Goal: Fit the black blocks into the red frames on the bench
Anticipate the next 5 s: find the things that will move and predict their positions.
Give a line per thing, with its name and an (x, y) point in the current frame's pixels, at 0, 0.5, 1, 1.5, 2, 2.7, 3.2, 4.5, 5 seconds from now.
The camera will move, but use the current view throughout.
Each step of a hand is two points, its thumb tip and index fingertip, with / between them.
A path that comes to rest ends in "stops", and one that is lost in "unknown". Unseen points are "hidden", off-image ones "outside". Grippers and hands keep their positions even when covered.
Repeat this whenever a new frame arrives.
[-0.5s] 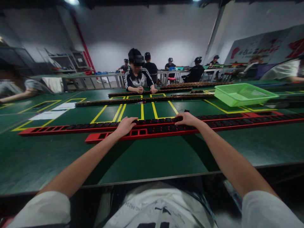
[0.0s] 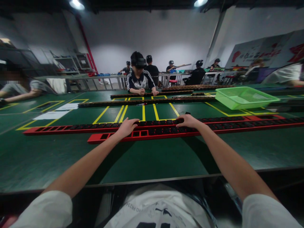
long red frame filled with black blocks: (155, 124) (156, 123) (155, 124) (153, 123) (150, 123) (148, 124) stops
right hand: (176, 126)/(175, 121) (190, 125)/(187, 120) (188, 125)/(186, 121) (179, 125)/(178, 121) stops

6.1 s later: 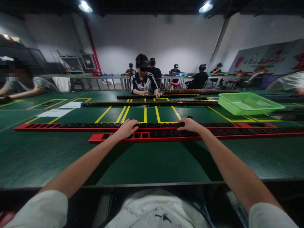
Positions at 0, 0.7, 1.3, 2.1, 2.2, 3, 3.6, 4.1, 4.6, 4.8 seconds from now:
left hand: (138, 127)/(140, 125) (137, 126)/(139, 123) (136, 126)/(139, 123) (132, 120)/(136, 120) (132, 120)/(137, 120) (136, 126)/(140, 119) (133, 126)/(140, 120) stops

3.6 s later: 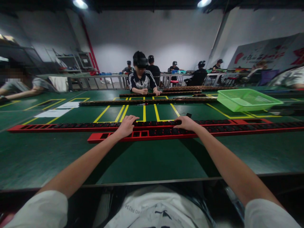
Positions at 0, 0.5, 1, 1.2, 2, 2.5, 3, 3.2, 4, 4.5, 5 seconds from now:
right hand: (174, 127)/(173, 122) (174, 127)/(173, 122) (174, 127)/(173, 122) (174, 127)/(173, 122) (174, 127)/(173, 122) (174, 127)/(173, 122) (174, 127)/(173, 122) (174, 127)/(174, 122) (174, 127)/(173, 122) (186, 127)/(184, 123) (180, 127)/(181, 123)

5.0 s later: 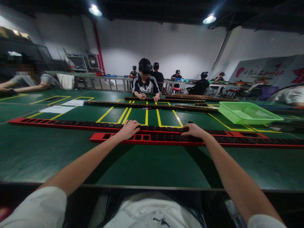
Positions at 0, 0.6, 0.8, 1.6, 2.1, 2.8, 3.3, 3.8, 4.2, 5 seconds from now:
right hand: (181, 134)/(182, 130) (176, 134)/(176, 129) (176, 134)/(176, 129) (176, 134)/(176, 129) (176, 134)/(177, 129) (176, 134)/(176, 129) (176, 134)/(176, 129) (178, 134)/(177, 129) (180, 134)/(180, 130) (174, 132)/(174, 128)

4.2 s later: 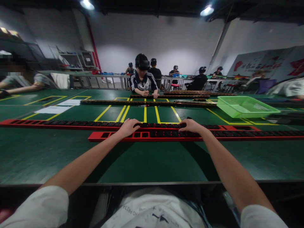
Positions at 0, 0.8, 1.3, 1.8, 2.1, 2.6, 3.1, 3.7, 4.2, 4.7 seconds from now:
left hand: (140, 126)/(141, 124) (140, 126)/(142, 122) (140, 125)/(142, 122) (139, 125)/(140, 123) (139, 125)/(140, 123) (141, 127)/(144, 124) (146, 125)/(149, 124) (150, 129)/(153, 126) (149, 129)/(155, 126) (148, 128)/(154, 124)
right hand: (179, 130)/(179, 126) (173, 129)/(173, 124) (173, 129)/(173, 124) (173, 129)/(173, 124) (173, 129)/(173, 124) (173, 129)/(173, 124) (173, 129)/(172, 125) (173, 129)/(172, 124) (172, 129)/(172, 125) (169, 124)/(167, 122)

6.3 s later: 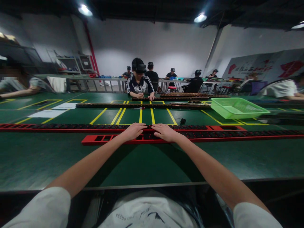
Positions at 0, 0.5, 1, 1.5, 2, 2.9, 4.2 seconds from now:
right hand: (153, 134)/(150, 128) (153, 134)/(150, 128) (154, 133)/(151, 127) (158, 132)/(154, 128) (159, 131)/(155, 128) (159, 131)/(156, 128) (171, 126)/(169, 127)

